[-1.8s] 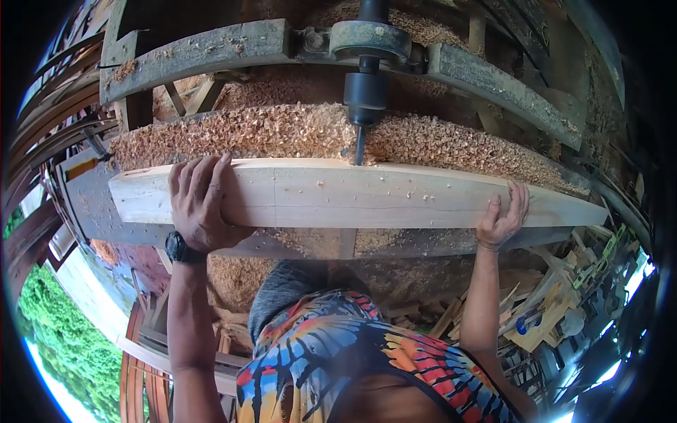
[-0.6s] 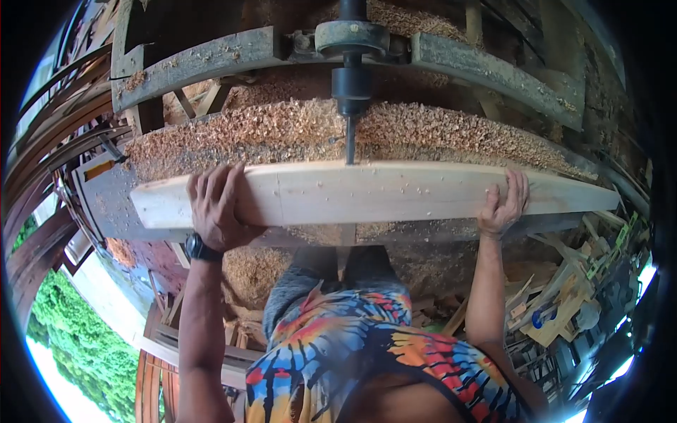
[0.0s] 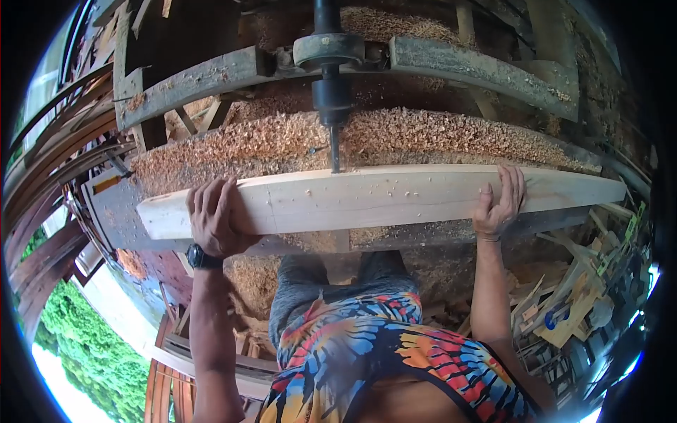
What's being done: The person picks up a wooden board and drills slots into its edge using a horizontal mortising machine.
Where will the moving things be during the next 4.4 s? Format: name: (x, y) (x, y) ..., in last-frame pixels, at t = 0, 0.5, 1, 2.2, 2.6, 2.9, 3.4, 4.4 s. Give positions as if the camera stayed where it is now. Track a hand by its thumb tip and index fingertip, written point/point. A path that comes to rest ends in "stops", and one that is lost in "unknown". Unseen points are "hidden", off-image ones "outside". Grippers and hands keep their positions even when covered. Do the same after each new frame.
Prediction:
long pale wooden board: (379, 197) (364, 200) (360, 206) (354, 179) (364, 213) (348, 190) (364, 208) (355, 209)
left hand: (258, 225)/(235, 177) (255, 226)/(234, 180) (254, 234)/(234, 187) (243, 208)/(225, 155) (246, 243)/(234, 198) (236, 216)/(226, 167) (246, 237)/(234, 194) (244, 235)/(234, 193)
right hand: (486, 182)/(501, 166) (485, 184)/(500, 168) (481, 188)/(496, 171) (485, 168)/(498, 152) unknown

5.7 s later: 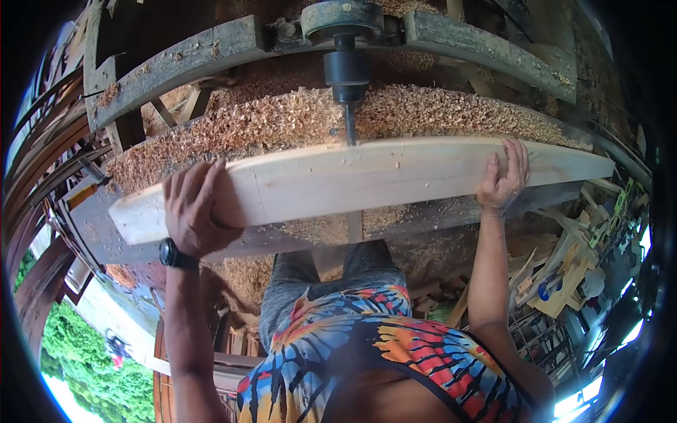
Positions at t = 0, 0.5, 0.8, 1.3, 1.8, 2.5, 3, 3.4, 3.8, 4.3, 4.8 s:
long pale wooden board: (365, 177) (381, 189) (370, 178) (369, 183) (364, 164) (378, 163) (382, 163) (381, 166) (371, 166) (378, 167) (369, 167)
left hand: (230, 213)/(223, 158) (238, 230)/(228, 183) (229, 223)/(220, 170) (227, 227)/(220, 171) (151, 207)/(117, 187) (113, 187)/(123, 197) (124, 184)/(121, 191) (119, 202)/(124, 209) (114, 209)/(123, 215) (125, 203)/(133, 211) (120, 210)/(124, 215)
right hand: (493, 152)/(504, 138) (490, 167)/(503, 151) (489, 160)/(501, 144) (486, 161)/(501, 145) (524, 143)/(545, 148) (540, 133)/(533, 148) (540, 131)/(534, 150) (536, 128)/(535, 154) (534, 128)/(538, 156) (522, 151)/(538, 148) (534, 128)/(544, 151)

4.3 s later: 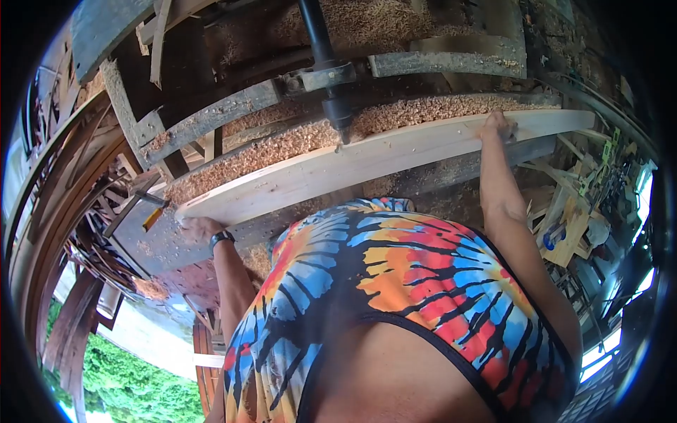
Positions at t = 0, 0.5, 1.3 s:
right hand: (481, 125)/(496, 120) (488, 106)/(502, 121) (491, 108)/(506, 121)

